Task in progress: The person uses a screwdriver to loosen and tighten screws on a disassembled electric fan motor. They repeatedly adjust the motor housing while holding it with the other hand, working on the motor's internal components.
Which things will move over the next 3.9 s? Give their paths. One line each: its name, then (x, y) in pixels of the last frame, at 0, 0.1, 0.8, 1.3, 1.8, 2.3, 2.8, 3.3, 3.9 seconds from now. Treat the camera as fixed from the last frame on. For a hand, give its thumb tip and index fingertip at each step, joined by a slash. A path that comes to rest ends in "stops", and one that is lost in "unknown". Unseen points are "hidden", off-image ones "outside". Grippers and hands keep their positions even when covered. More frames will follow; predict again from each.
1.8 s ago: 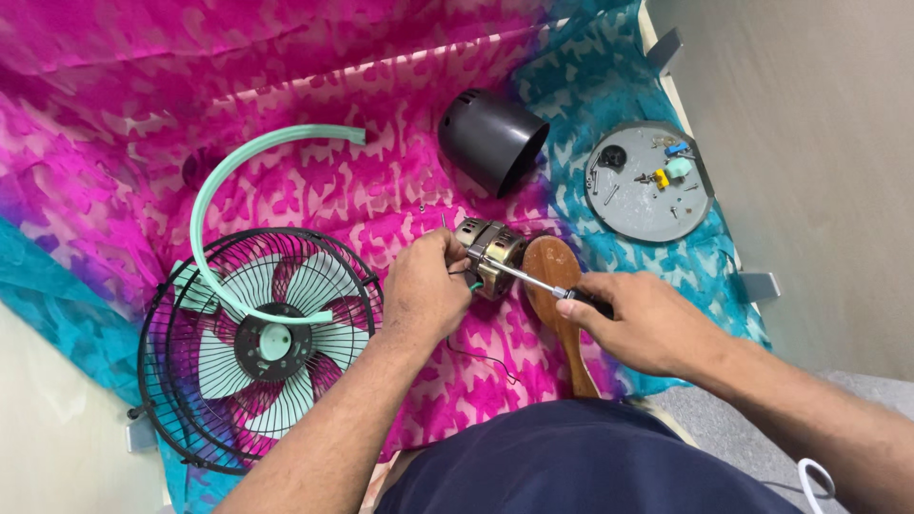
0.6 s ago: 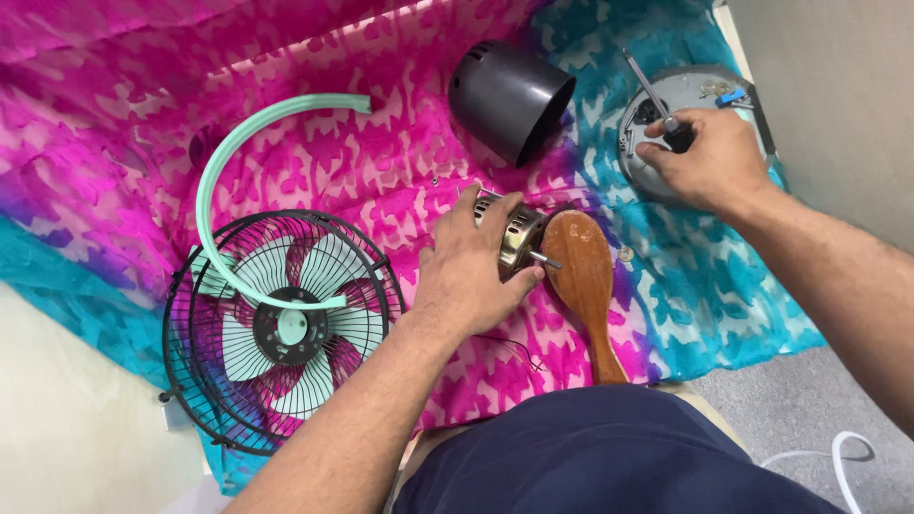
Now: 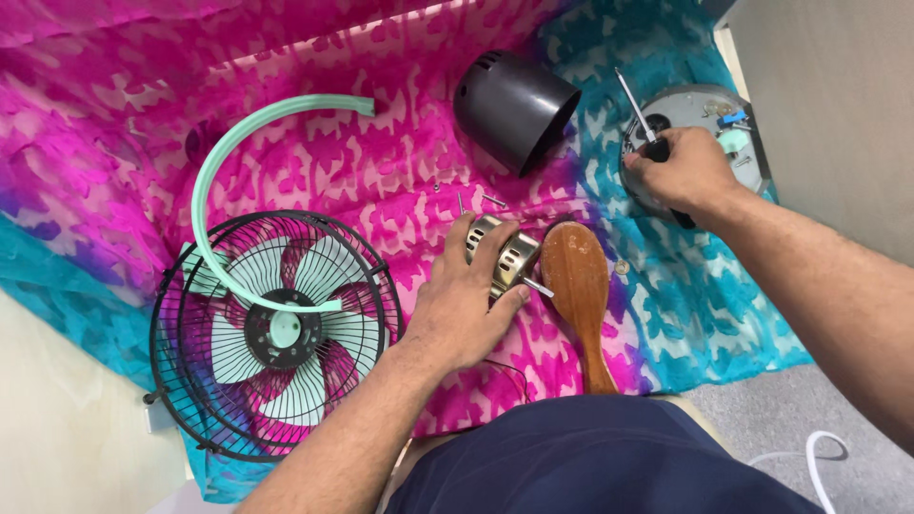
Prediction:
black-handled screwdriver: (653, 140) (648, 141) (639, 159) (643, 163) (629, 200) (567, 211) hidden hidden hidden
metal fan motor: (500, 256) (499, 256) (500, 258) (495, 270) (466, 262) (466, 266) (460, 273) (449, 281) (445, 271)
long silver screw: (461, 204) (461, 204) (461, 204) (461, 204) (461, 204) (461, 204) (461, 204) (463, 214) (484, 196)
left hand: (522, 293)/(507, 221) (520, 295)/(506, 224) (524, 298)/(512, 227) (514, 288)/(489, 219) (481, 296)/(441, 231) (481, 291)/(443, 255) (471, 304)/(430, 258) (450, 280)/(417, 257) (422, 179)/(425, 172)
right hand: (625, 160)/(633, 166) (627, 164)/(639, 170) (641, 183)/(657, 174) (642, 189)/(649, 167) (612, 222)/(639, 218) (561, 232)/(576, 202) (465, 216)/(462, 203) (469, 220)/(480, 212) (499, 206)/(508, 203)

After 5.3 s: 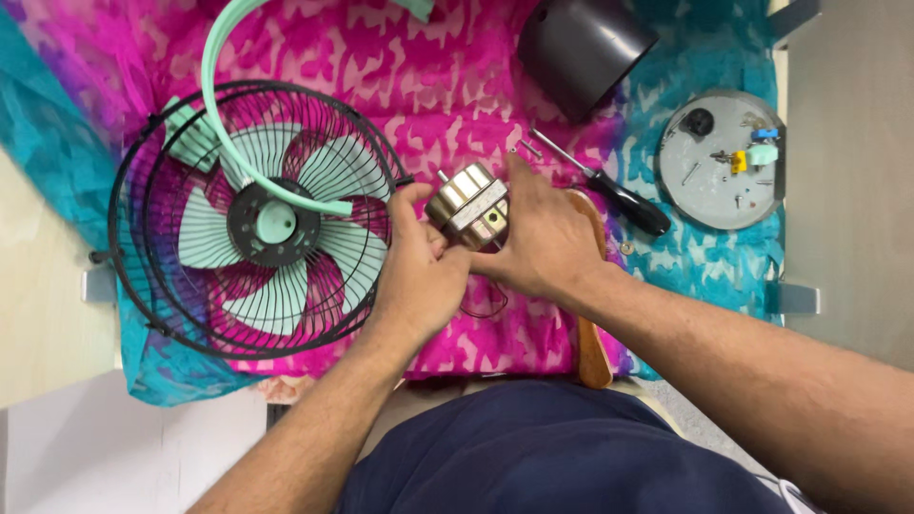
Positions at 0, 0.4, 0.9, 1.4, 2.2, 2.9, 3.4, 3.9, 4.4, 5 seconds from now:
metal fan motor: (470, 208) (475, 203) (496, 198) (525, 141) (594, 37) (596, 12) (589, 31) (602, 61) (619, 151) (630, 219)
long silver screw: hidden hidden hidden hidden outside (749, 9) (713, 31) hidden hidden hidden
left hand: (457, 247)/(428, 196) (498, 263)/(436, 177) (515, 246)/(482, 160) (584, 161)/(499, 84) (671, 22)/outside (676, 93)/outside (661, 109)/outside (662, 138)/outside (691, 232)/(656, 71) (491, 155)/(519, 143)
right hand: (454, 255)/(511, 151) (467, 243)/(501, 190) (511, 221)/(515, 188) (641, 125)/(637, 139) outside (717, 51)/(724, 24) (711, 42)/(711, 46) (669, 99)/(714, 97) (694, 121)/(627, 72) (638, 218)/(638, 159)

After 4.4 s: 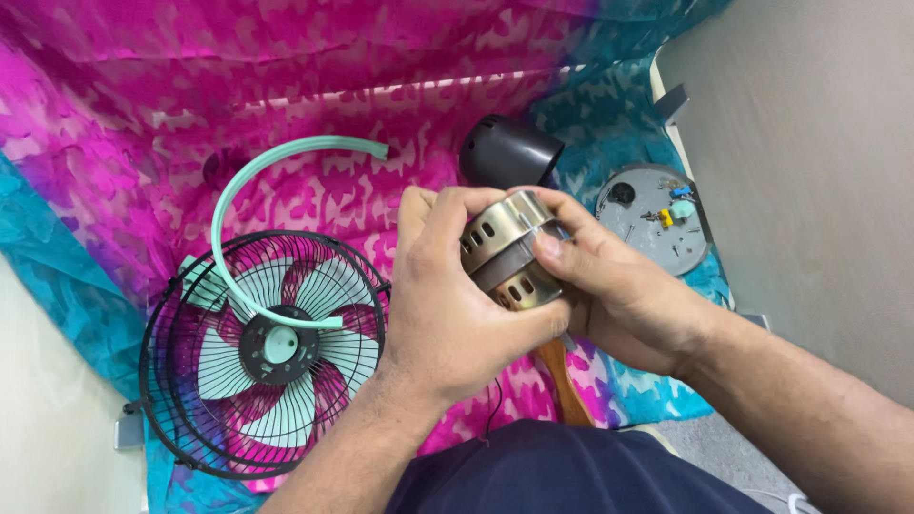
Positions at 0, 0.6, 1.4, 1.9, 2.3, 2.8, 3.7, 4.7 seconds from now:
metal fan motor: (514, 253) (561, 295) (553, 306) (550, 289) (548, 206) (519, 172) (517, 162) (481, 283)
left hand: (568, 305)/(505, 204) (437, 267)/(458, 253) (452, 280)/(446, 269) (490, 238)/(489, 240) (472, 149)/(471, 139) (442, 121)/(426, 107) (461, 149)/(451, 147) (450, 288)/(443, 272)
right hand: (538, 231)/(506, 198) (550, 297)/(550, 248) (535, 319)/(546, 265) (532, 307)/(541, 239) (525, 240)/(545, 139) (490, 233)/(508, 93) (475, 213)/(505, 96) (460, 312)/(484, 247)

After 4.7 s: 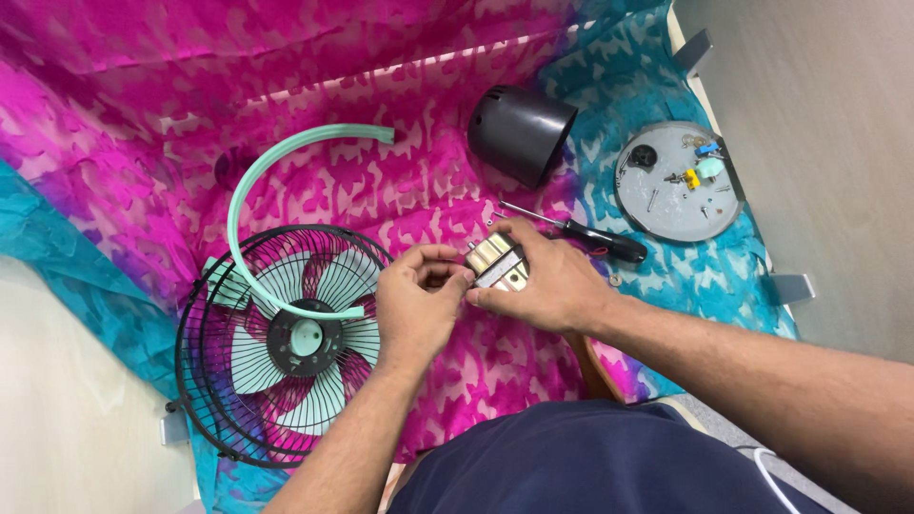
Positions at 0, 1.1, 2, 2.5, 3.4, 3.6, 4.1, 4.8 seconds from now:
black-handled screwdriver: (570, 227) (570, 227) (570, 227) (570, 227) (564, 221) (599, 248) (627, 317) (600, 324)
left hand: (467, 274)/(459, 259) (484, 308)/(475, 281) (485, 306)/(477, 285) (483, 293)/(471, 276) (477, 282)/(463, 267) (479, 284)/(465, 268) (489, 285)/(474, 270) (491, 287)/(477, 275)
right hand: (477, 301)/(499, 228) (477, 302)/(490, 241) (590, 280)/(596, 253) (600, 268)/(607, 245) (592, 260)/(600, 228) (624, 286)/(636, 257) (625, 350)/(621, 327) (595, 348)/(602, 336)

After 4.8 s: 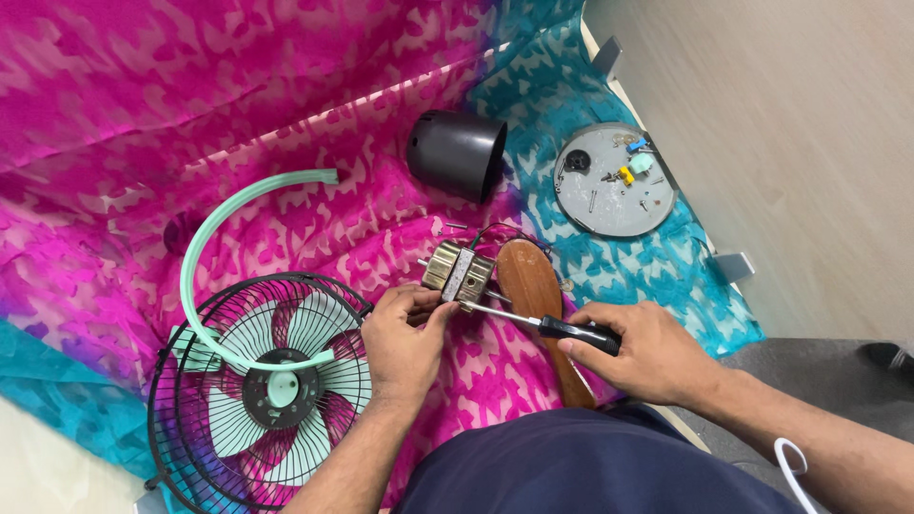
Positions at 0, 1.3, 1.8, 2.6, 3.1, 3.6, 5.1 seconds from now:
black-handled screwdriver: (546, 326) (531, 336) (525, 338) (522, 342) (523, 340) (527, 342) (533, 332)
right hand: (561, 345)/(567, 331) (556, 345)/(571, 373) (543, 361)/(552, 354) (537, 349)/(547, 370) (539, 356)/(551, 367) (534, 359)/(558, 363) (544, 351)/(559, 353)

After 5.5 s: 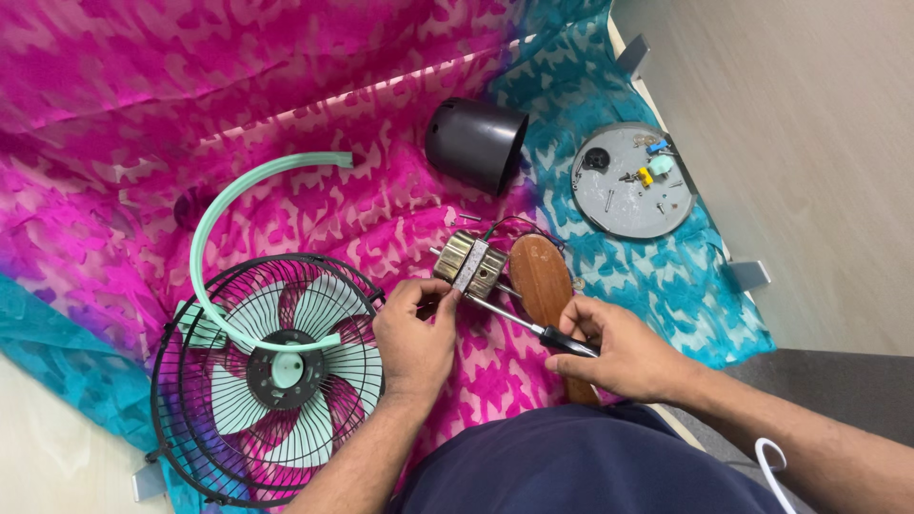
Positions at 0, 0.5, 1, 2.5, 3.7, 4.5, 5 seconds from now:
left hand: (454, 293)/(446, 290) (436, 280)/(428, 273) (439, 285)/(425, 280) (436, 285)/(417, 275) (437, 288)/(441, 293) (442, 288)/(447, 296) (442, 291)/(445, 298)
right hand: (548, 361)/(563, 340) (551, 346)/(551, 349) (554, 358)/(565, 349) (553, 347)/(567, 341) (555, 355)/(575, 334) (555, 343)/(571, 351) (564, 327)/(578, 351)

